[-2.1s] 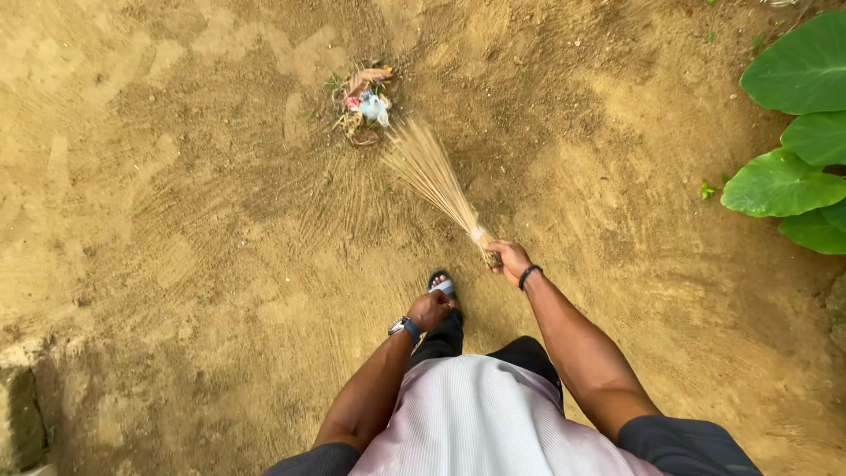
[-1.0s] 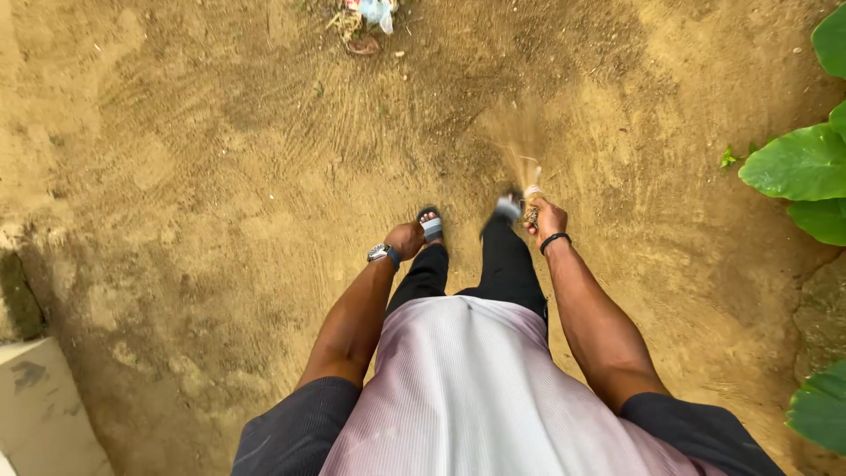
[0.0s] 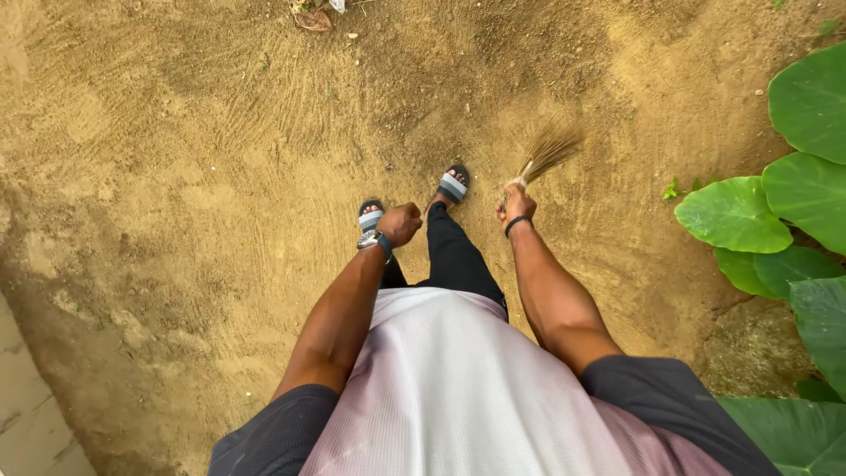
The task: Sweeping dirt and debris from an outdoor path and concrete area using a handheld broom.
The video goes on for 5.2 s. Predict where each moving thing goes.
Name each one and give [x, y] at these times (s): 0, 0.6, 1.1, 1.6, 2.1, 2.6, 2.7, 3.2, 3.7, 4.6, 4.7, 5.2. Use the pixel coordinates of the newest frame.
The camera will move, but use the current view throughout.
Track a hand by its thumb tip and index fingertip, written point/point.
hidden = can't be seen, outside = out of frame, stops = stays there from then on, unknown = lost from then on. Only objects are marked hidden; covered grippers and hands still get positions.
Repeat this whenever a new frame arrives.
straw hand broom: [539, 160] [500, 77] [537, 61] outside outside outside outside outside outside outside outside outside
left hand: [420, 220]/[416, 215] [444, 187]/[441, 183] [427, 131]/[424, 123] [437, 78]/[430, 70] [479, 47]/[459, 49] [551, 29]/[540, 36] [558, 26]/[549, 31] [517, 21]/[509, 33] [504, 7]/[494, 17] outside outside outside
right hand: [508, 184]/[507, 187] [531, 148]/[527, 140] [530, 99]/[529, 100] [583, 53]/[585, 51] [557, 39]/[553, 26] [641, 0]/outside outside outside outside outside outside outside

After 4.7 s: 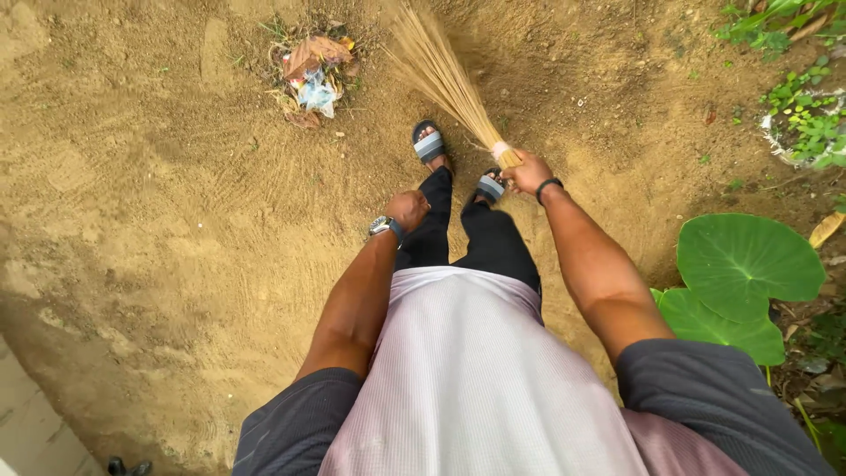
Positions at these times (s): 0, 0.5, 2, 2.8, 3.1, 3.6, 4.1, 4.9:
straw hand broom: [459, 97] [608, 43] outside outside outside outside outside outside
left hand: [428, 204]/[421, 204] [434, 177]/[426, 179] [506, 91]/[503, 91] [526, 49]/[516, 54] [512, 36]/[504, 42] outside outside outside
right hand: [502, 178]/[502, 160] [582, 115]/[588, 107] [578, 41]/[588, 21] outside outside outside outside outside

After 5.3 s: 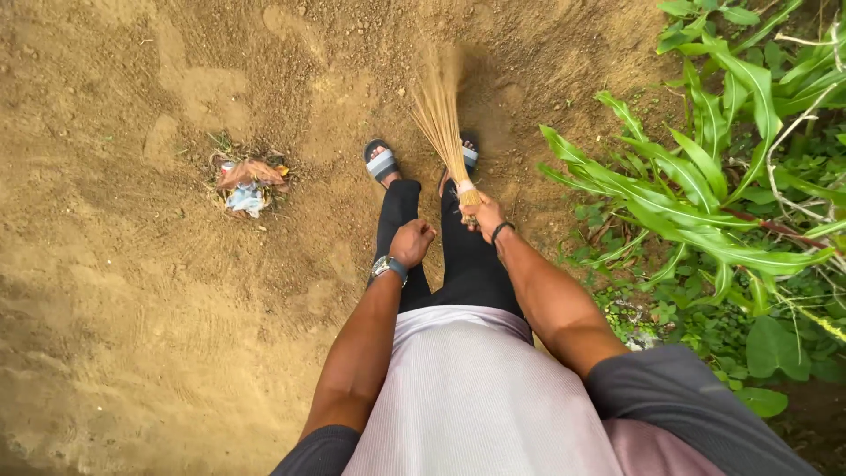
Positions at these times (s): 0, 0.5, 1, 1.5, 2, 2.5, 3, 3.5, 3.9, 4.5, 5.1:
straw hand broom: [447, 139] [453, 129] [478, 120] [479, 77] [430, 76] [445, 70] [429, 132] [384, 179] [324, 159] [275, 167] [290, 129]
left hand: [432, 230]/[427, 231] [432, 229]/[426, 231] [439, 226]/[436, 227] [443, 209]/[438, 209] [445, 208]/[441, 210] [456, 209]/[452, 209] [429, 227]/[427, 228] [398, 247]/[398, 248] [383, 258]/[383, 258] [365, 262]/[363, 263] [367, 239]/[366, 239]
right hand: [463, 204]/[465, 192] [465, 169]/[461, 168] [477, 163]/[473, 167] [498, 154]/[494, 149] [491, 174]/[491, 151] [481, 161]/[478, 157] [443, 163]/[449, 175] [412, 214]/[417, 222] [386, 213]/[389, 193] [339, 215]/[342, 192] [369, 174]/[373, 149]

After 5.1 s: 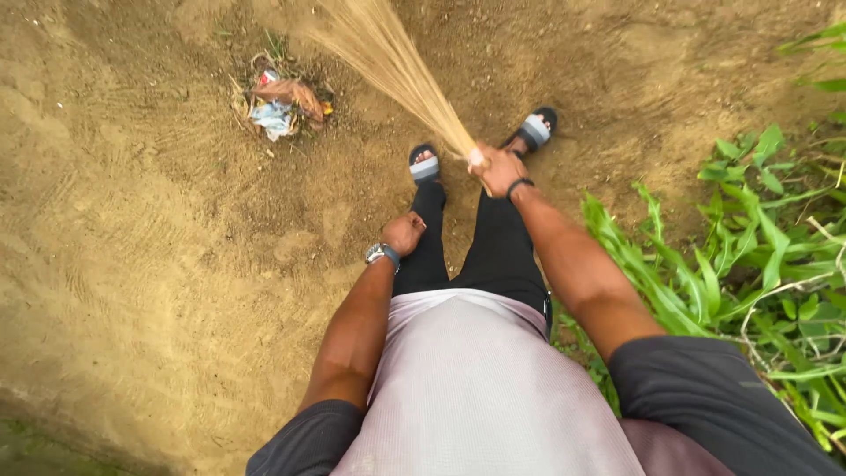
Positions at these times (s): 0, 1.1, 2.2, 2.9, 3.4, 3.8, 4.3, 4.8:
straw hand broom: [412, 86] [636, 137] [678, 35] [789, 24] outside outside outside outside
left hand: [424, 223]/[420, 223] [562, 182]/[553, 180] [619, 77]/[604, 76] [615, 31]/[601, 22] [663, 31]/[644, 38] [814, 52]/[793, 52] [751, 52]/[735, 54] [808, 34]/[790, 33]
right hand: [470, 167]/[478, 145] [621, 165]/[615, 165] [642, 75]/[637, 84] [742, 74]/[740, 71] [749, 70]/[766, 55] [787, 50]/[780, 54] [821, 100]/[818, 92] outside

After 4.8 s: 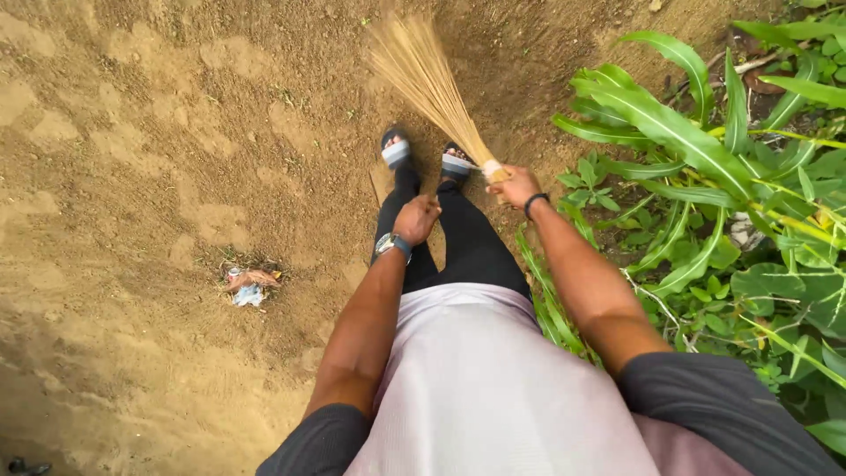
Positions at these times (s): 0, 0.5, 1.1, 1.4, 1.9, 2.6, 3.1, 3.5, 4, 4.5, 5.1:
straw hand broom: [443, 106] [458, 62] [492, 40] [425, 4] outside outside outside outside outside outside outside
left hand: [440, 210]/[437, 206] [436, 157]/[430, 147] [399, 110]/[395, 105] [386, 103]/[381, 100] [385, 92]/[383, 90] [452, 48]/[447, 50] outside [456, 10]/[451, 17] [405, 70]/[403, 74] [376, 103]/[373, 105] [375, 93]/[375, 95]
right hand: [488, 190]/[491, 174] [460, 119]/[465, 116] [484, 94]/[486, 99] [462, 105]/[477, 78] [462, 53]/[473, 42] outside outside outside outside [408, 19]/outside [411, 16]/outside

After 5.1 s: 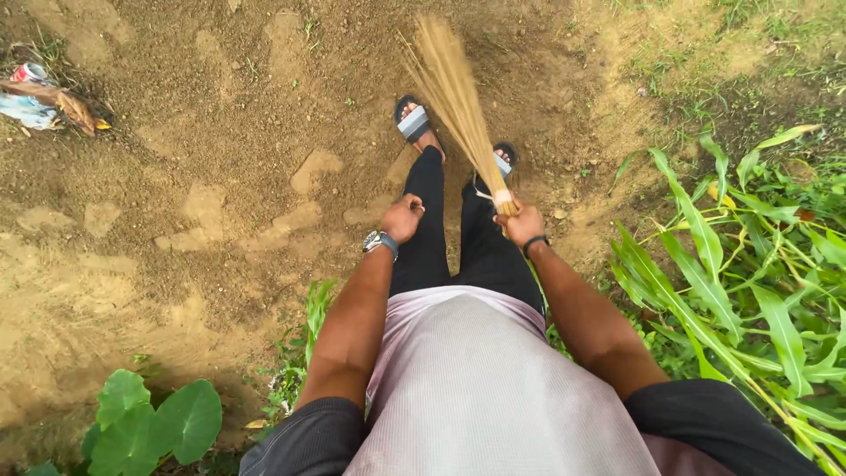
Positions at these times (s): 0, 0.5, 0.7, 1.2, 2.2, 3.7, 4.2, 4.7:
straw hand broom: [467, 122] [353, 104] [394, 99] [342, 85] [372, 11] [427, 25] [420, 41] [365, 96]
left hand: [423, 208]/[419, 202] [425, 208]/[419, 203] [414, 204]/[409, 198] [378, 222]/[377, 218] [398, 170]/[401, 173] [459, 86]/[460, 89] [466, 91]/[467, 95] [430, 124]/[440, 120]
right hand: [494, 218]/[506, 195] [434, 194]/[440, 160] [428, 172]/[437, 160] [407, 169]/[408, 149] [427, 86]/[430, 69] [479, 65]/[480, 68] [470, 77]/[473, 78] [429, 118]/[426, 118]

